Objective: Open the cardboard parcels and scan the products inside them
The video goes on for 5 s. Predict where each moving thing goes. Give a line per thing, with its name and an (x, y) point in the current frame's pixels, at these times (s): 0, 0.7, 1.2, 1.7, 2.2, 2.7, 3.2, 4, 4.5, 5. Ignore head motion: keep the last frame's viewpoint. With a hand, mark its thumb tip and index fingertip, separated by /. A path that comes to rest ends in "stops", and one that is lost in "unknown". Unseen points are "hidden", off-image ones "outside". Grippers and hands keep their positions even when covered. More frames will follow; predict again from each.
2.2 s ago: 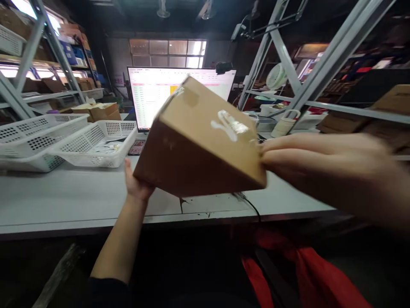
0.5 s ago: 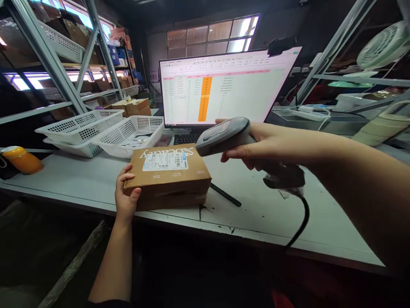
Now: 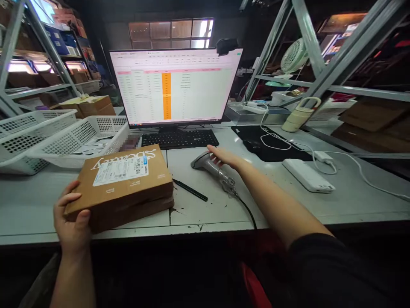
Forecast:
brown cardboard parcel: (123, 187) (124, 184) (126, 186) (128, 181) (134, 177) (141, 179) (140, 179) (138, 178) (137, 177) hidden
black utility knife: (190, 190) (190, 190) (190, 190) (182, 181) (169, 189) (186, 194) (170, 191) (177, 181) (191, 175) (178, 233)
left hand: (92, 207)/(80, 196) (90, 206)/(79, 197) (88, 208)/(79, 197) (81, 191)/(76, 185) (114, 143)/(115, 142) (151, 196)/(150, 169) (146, 191)/(149, 175) (147, 189)/(154, 177) (143, 193)/(140, 169) unknown
right hand: (206, 149)/(206, 155) (206, 149)/(200, 146) (193, 167)/(189, 162) (179, 177)/(178, 177) (169, 180)/(167, 181) (179, 199)/(171, 182) (183, 192)/(166, 186) (183, 185)/(171, 177) (186, 180)/(178, 174) (170, 214)/(163, 229)

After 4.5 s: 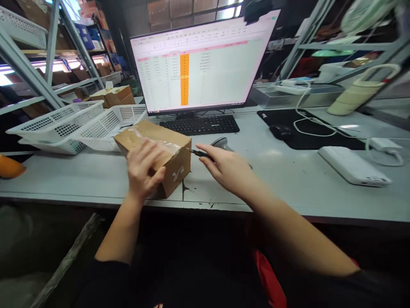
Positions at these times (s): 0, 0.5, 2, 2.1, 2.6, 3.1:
brown cardboard parcel: (156, 154) hidden (169, 162) (169, 161) (170, 163) (156, 164)
black utility knife: (205, 155) (187, 199) (187, 185) (187, 185) (217, 166) hidden
right hand: (200, 160)/(192, 155) (183, 183)/(177, 198) (202, 186)/(189, 181) (203, 186)/(189, 181) (224, 169)/(214, 161) unknown

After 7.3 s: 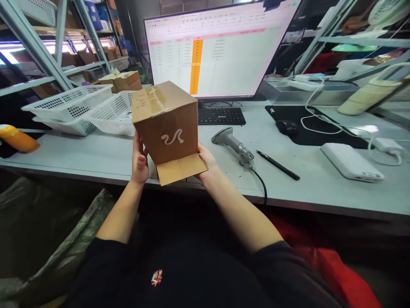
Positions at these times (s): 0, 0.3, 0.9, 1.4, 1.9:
brown cardboard parcel: (167, 127) (183, 122) (178, 115) (162, 81) (183, 89)
left hand: (140, 158)/(139, 128) (173, 152)/(163, 114) (171, 163)/(151, 139) (159, 112)/(149, 108) (165, 94)/(160, 89)
right hand: (191, 139)/(180, 138) (193, 140)/(181, 140) (197, 142)/(189, 141) (195, 127)/(186, 105) (174, 110)/(185, 88)

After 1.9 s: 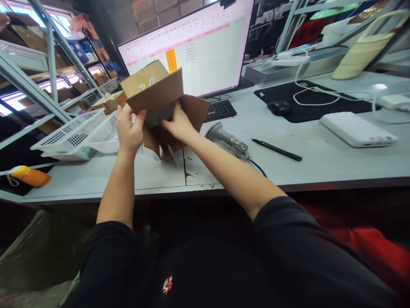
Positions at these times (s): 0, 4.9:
brown cardboard parcel: (160, 103) (66, 188)
grey barcode scanner: (226, 139) (216, 143)
light blue product box: (160, 115) (168, 164)
left hand: (144, 111)/(140, 107) (78, 217)/(71, 219)
right hand: (159, 122)/(165, 100) (214, 151)/(214, 147)

